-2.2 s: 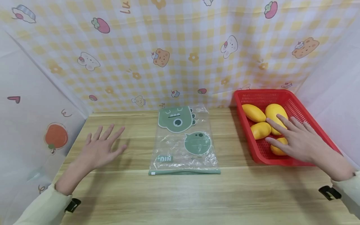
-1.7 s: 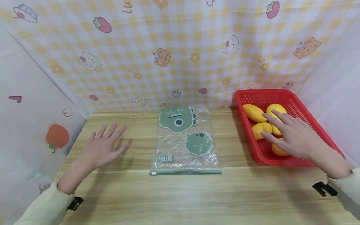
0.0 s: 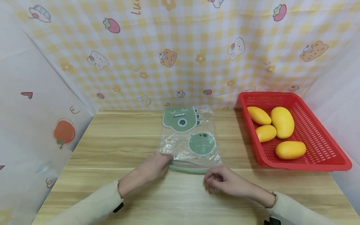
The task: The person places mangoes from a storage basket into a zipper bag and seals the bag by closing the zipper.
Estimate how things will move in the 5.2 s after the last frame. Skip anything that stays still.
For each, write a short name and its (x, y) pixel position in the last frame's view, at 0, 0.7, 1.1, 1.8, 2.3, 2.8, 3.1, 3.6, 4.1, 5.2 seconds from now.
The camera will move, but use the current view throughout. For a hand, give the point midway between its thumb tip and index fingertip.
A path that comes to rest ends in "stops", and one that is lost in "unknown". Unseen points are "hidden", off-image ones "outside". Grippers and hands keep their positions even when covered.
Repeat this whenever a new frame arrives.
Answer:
left hand: (168, 165) (167, 155) (169, 157) (170, 143) (175, 128) (168, 147) (166, 153) (167, 164) stops
right hand: (204, 184) (204, 174) (203, 168) (200, 174) (197, 178) (199, 175) (201, 173) (204, 174) (208, 176) (218, 175)

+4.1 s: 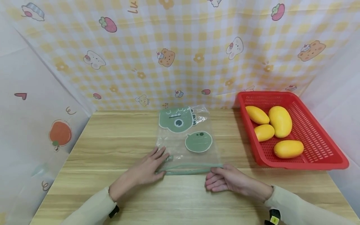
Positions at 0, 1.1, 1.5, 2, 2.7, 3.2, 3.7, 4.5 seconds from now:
right hand: (207, 176) (217, 176) (220, 169) (226, 162) (241, 149) (257, 145) (270, 140) (280, 141)

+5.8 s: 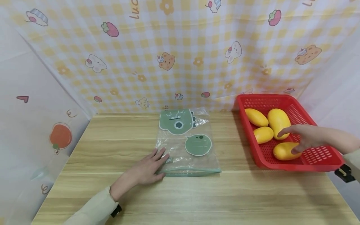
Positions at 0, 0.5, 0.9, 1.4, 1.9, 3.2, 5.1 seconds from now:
yellow mango: (287, 151) (287, 151) (287, 151) (287, 152) (288, 152) (292, 142) (290, 135)
right hand: (284, 147) (284, 149) (285, 152) (284, 155) (282, 155) (283, 141) (288, 128)

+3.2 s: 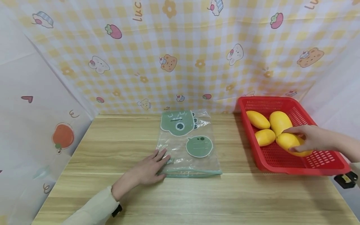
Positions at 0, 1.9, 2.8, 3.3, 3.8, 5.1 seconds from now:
yellow mango: (294, 144) (292, 137) (274, 131) (267, 131) (262, 134) (247, 146)
right hand: (285, 144) (290, 131) (278, 124) (268, 125) (263, 129) (247, 138)

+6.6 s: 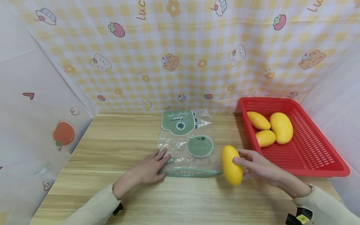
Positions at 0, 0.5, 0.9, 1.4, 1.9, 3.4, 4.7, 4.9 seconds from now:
yellow mango: (232, 166) (229, 171) (228, 175) (224, 179) (217, 185) (205, 193) (200, 196) (200, 198)
right hand: (229, 158) (226, 164) (225, 167) (220, 171) (214, 177) (201, 188) (196, 194) (195, 196)

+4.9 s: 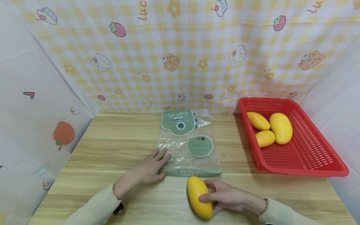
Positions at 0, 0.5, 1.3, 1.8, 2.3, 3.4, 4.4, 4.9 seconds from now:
yellow mango: (200, 198) (196, 199) (194, 190) (193, 187) (192, 184) (189, 178) (187, 174) (185, 173)
right hand: (195, 196) (195, 201) (192, 193) (191, 192) (193, 197) (188, 198) (188, 195) (185, 196)

